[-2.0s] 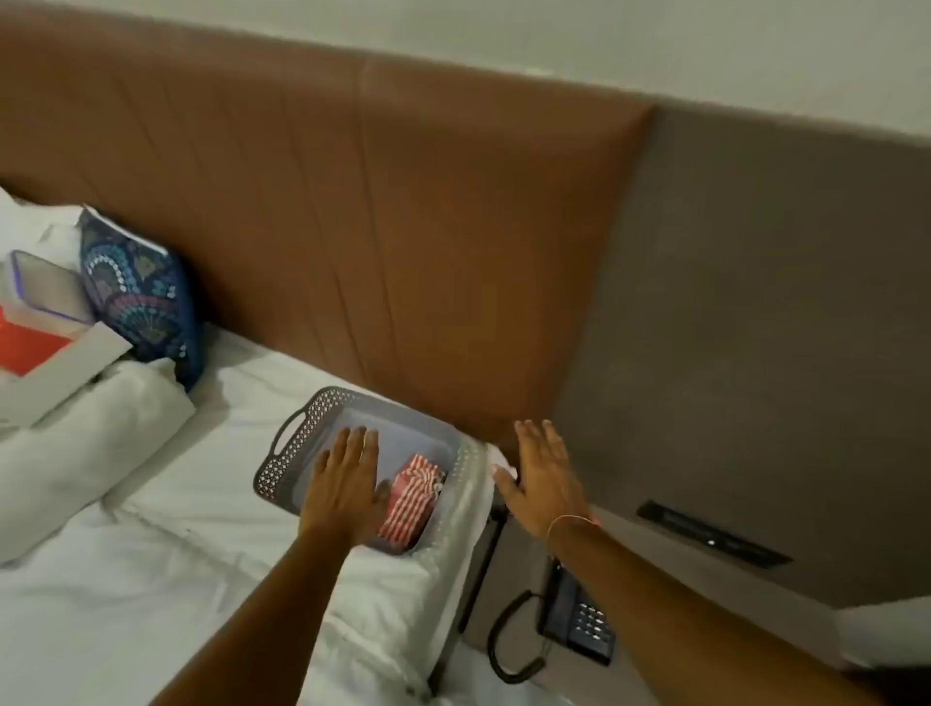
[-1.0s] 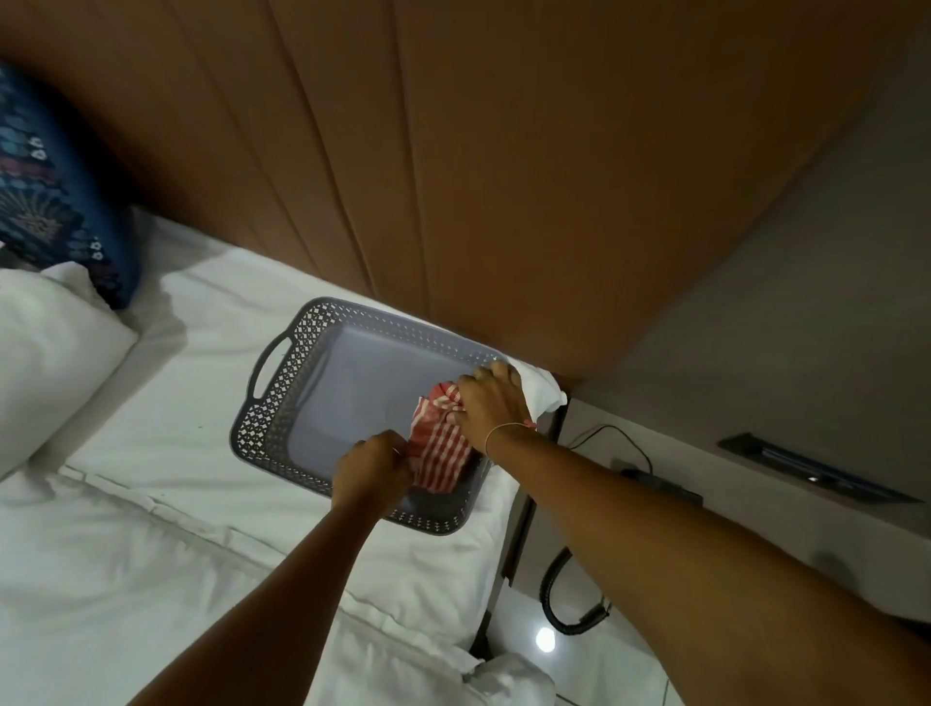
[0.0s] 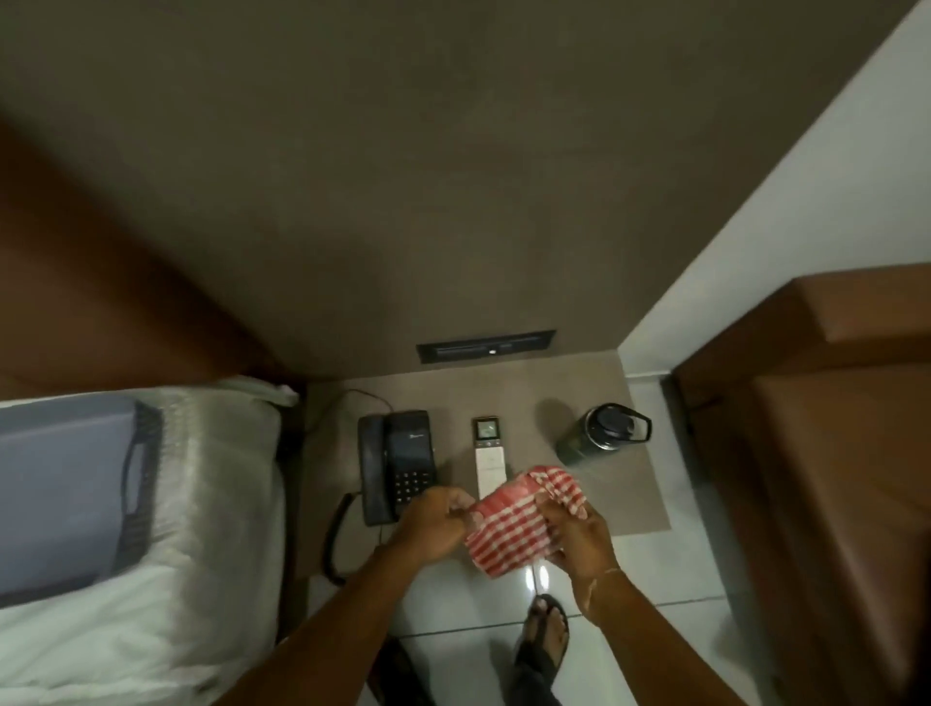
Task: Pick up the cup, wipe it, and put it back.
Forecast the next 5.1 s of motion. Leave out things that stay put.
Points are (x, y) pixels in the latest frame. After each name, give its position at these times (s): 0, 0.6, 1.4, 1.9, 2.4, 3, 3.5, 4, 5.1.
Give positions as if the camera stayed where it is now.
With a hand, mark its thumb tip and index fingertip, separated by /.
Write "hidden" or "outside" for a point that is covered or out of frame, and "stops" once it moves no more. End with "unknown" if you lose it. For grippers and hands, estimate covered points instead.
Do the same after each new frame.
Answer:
red and white checkered cloth: (521, 520) (607, 535) (729, 536) outside hidden (760, 680) outside hidden hidden
green bottle with black lid: (599, 434) (599, 434) (609, 443) (703, 467) (710, 409) (682, 369) (707, 461) (684, 356) (811, 416)
left hand: (478, 521)/(481, 519) (585, 494)/(563, 443) (649, 415)/(622, 378) (891, 269)/(765, 287) (869, 85)/(823, 198) outside/(738, 159) outside/(804, 198) (821, 9)/(766, 121) unknown
right hand: (536, 499)/(538, 501) (628, 526)/(626, 525) (740, 551)/(758, 527) outside unknown

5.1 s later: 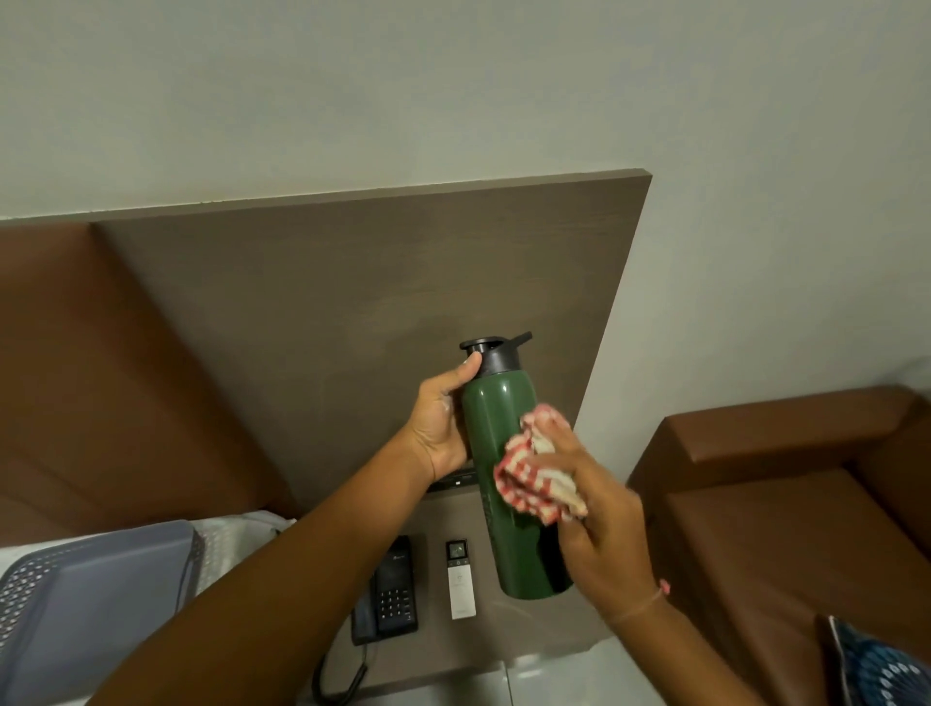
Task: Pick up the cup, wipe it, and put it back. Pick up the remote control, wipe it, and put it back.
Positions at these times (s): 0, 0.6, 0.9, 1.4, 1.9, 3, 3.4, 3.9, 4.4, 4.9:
red and white checkered cloth: (535, 467) (543, 457) (575, 516) (614, 585) (604, 580) (562, 582) (556, 599) (522, 523) (446, 350) (421, 471)
green bottle with black lid: (512, 469) (527, 503) (513, 467) (516, 495) (522, 524) (527, 539) stops
white remote control: (460, 579) (460, 579) (460, 579) (460, 579) (460, 579) (460, 579) (461, 574) (436, 501) (410, 420) (383, 375)
left hand: (496, 362)/(526, 382) (550, 402)/(534, 406) (528, 387)/(511, 392) (536, 475)/(517, 462) (544, 531)/(525, 509) (477, 577)/(455, 563) (475, 585)/(448, 571) (416, 488)/(444, 490) (389, 406)/(431, 413) (360, 360)/(408, 361)
right hand: (559, 493)/(535, 447) (516, 537)/(498, 489) unknown

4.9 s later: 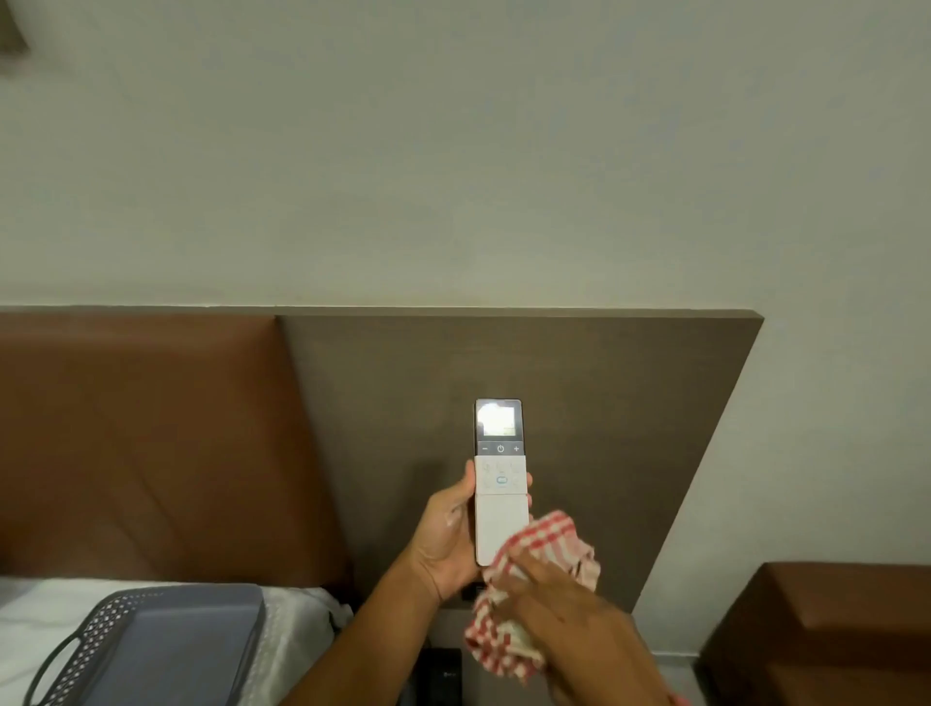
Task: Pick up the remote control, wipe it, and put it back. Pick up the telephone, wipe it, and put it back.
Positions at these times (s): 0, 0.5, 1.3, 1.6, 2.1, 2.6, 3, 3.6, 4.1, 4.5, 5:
red and white checkered cloth: (531, 590) (528, 446) (532, 508) (546, 638) outside outside outside outside outside (453, 680) (425, 686)
white remote control: (500, 482) (526, 527) (519, 464) (517, 516) (518, 657) outside outside (509, 701) stops
left hand: (479, 464)/(521, 470) (517, 493)/(545, 497) (506, 498)/(544, 504) (494, 500)/(529, 509) (503, 642)/(512, 654) (501, 693)/outside (504, 696)/(510, 703) (476, 699)/(478, 685) outside/(380, 669) stops
right hand: (522, 702)/(487, 595) (531, 501)/(508, 433) (517, 589)/(502, 513) (557, 689)/(533, 616) (743, 700)/outside outside outside outside outside/(481, 690) (450, 690)/(454, 659) outside/(399, 691)

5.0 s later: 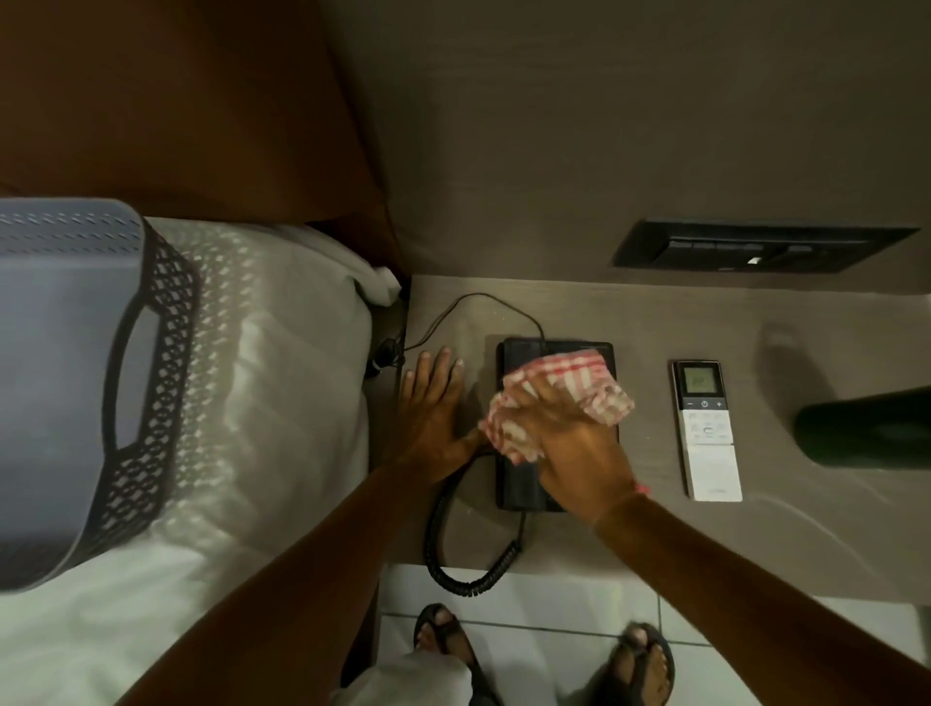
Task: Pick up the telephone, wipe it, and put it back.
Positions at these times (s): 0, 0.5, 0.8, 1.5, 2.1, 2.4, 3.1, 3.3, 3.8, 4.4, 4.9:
red and white checkered cloth: (557, 399) (559, 379) (547, 398) (542, 364) (568, 442) (527, 338) (604, 400) (587, 375) (632, 435) (588, 563) (601, 506)
left hand: (497, 424)/(459, 359) (497, 425)/(459, 359) (497, 428)/(459, 360) (497, 424)/(459, 359) (497, 426)/(458, 360) (496, 423)/(459, 358) (497, 425)/(459, 360) (497, 425)/(458, 359) (496, 424)/(458, 358) (495, 422)/(457, 358) (518, 535)/(522, 466)
right hand: (542, 453)/(510, 405) (581, 407)/(565, 344) (537, 461)/(507, 419) (543, 410)/(512, 350) (581, 452)/(567, 410) (538, 344)/(531, 316) (608, 426)/(604, 378) (586, 418)/(577, 355) (628, 455)/(636, 415) (571, 615)/(556, 549) (591, 506)/(599, 483)

